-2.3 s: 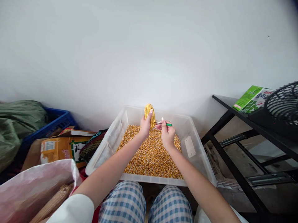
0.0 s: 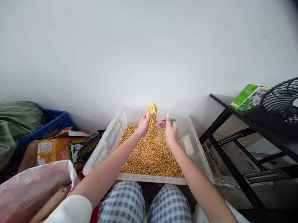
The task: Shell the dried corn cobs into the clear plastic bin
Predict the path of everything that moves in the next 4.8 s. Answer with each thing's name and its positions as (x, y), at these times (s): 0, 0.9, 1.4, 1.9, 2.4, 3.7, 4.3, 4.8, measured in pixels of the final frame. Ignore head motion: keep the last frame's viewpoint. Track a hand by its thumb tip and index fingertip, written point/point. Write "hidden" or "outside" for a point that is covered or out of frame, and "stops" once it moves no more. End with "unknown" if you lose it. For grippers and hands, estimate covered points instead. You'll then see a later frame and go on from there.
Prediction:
left hand: (153, 113)/(155, 115) (155, 115)/(154, 114) (159, 119)/(159, 117) (159, 118)/(159, 117) (155, 115)/(156, 115) (154, 114)/(156, 114) (158, 118)/(157, 116) (156, 117)/(157, 117)

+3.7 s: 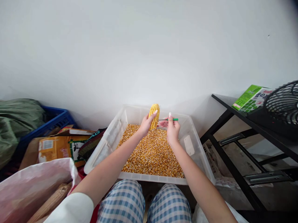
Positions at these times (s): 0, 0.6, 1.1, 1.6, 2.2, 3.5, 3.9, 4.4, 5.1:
left hand: (156, 113)/(158, 114) (159, 118)/(158, 116) (158, 117)/(159, 117) (158, 115)/(158, 115) (157, 116)/(156, 117) (161, 117)/(162, 118) (158, 115)/(160, 117) (158, 115)/(159, 115) (162, 121)/(162, 118)

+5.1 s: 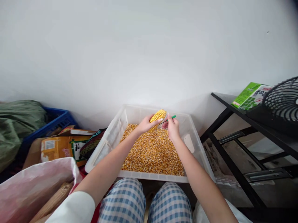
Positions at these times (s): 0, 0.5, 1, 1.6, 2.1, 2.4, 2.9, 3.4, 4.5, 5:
left hand: (161, 120)/(161, 117) (157, 115)/(159, 116) stops

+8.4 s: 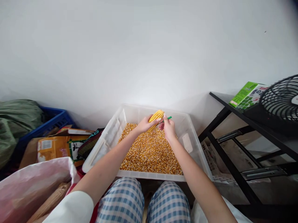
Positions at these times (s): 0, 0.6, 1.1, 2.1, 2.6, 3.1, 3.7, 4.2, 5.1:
yellow dried corn cob: (155, 120) (145, 115) (143, 114) (145, 117) (144, 117) (145, 117) (148, 120) (147, 122) (145, 119)
green-handled screwdriver: (164, 121) (157, 119) (154, 122) (155, 122) (155, 120) (154, 123) stops
left hand: (159, 120)/(159, 118) (144, 108)/(150, 113) (142, 106)/(147, 110) (147, 109)/(150, 114) (146, 108)/(150, 114) (145, 108)/(151, 114) (149, 111)/(152, 116) (147, 112)/(151, 118) (149, 111)/(150, 115)
right hand: (167, 115)/(162, 121) (157, 117)/(153, 119) (154, 120)/(151, 121) (155, 122)/(153, 123) (157, 121)/(154, 121) (154, 123)/(152, 122) (154, 124)/(154, 126) stops

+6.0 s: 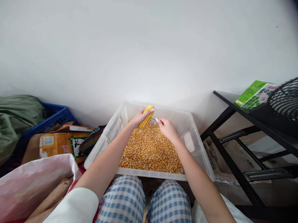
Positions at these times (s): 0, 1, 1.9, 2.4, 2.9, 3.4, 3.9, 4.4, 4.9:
yellow dried corn cob: (146, 116) (148, 121) (148, 120) (148, 120) (146, 122) (150, 124) stops
green-handled screwdriver: (157, 120) (156, 123) (160, 120) (160, 121) (158, 123) (162, 119) (165, 119) (162, 120) (166, 118)
left hand: (153, 111)/(153, 113) (151, 111)/(152, 117) (154, 112)/(154, 117) (154, 113)/(155, 117) (155, 119)/(156, 120) (156, 116)/(157, 120) (156, 114)/(157, 119) (156, 113)/(157, 118) (159, 116)/(158, 119)
right hand: (158, 120)/(156, 124) (156, 123)/(157, 126) (160, 120)/(161, 125) (160, 121)/(160, 125) (158, 123)/(159, 129) (163, 116)/(160, 120) (168, 115)/(163, 120) (163, 118)/(159, 120) (169, 114)/(164, 119)

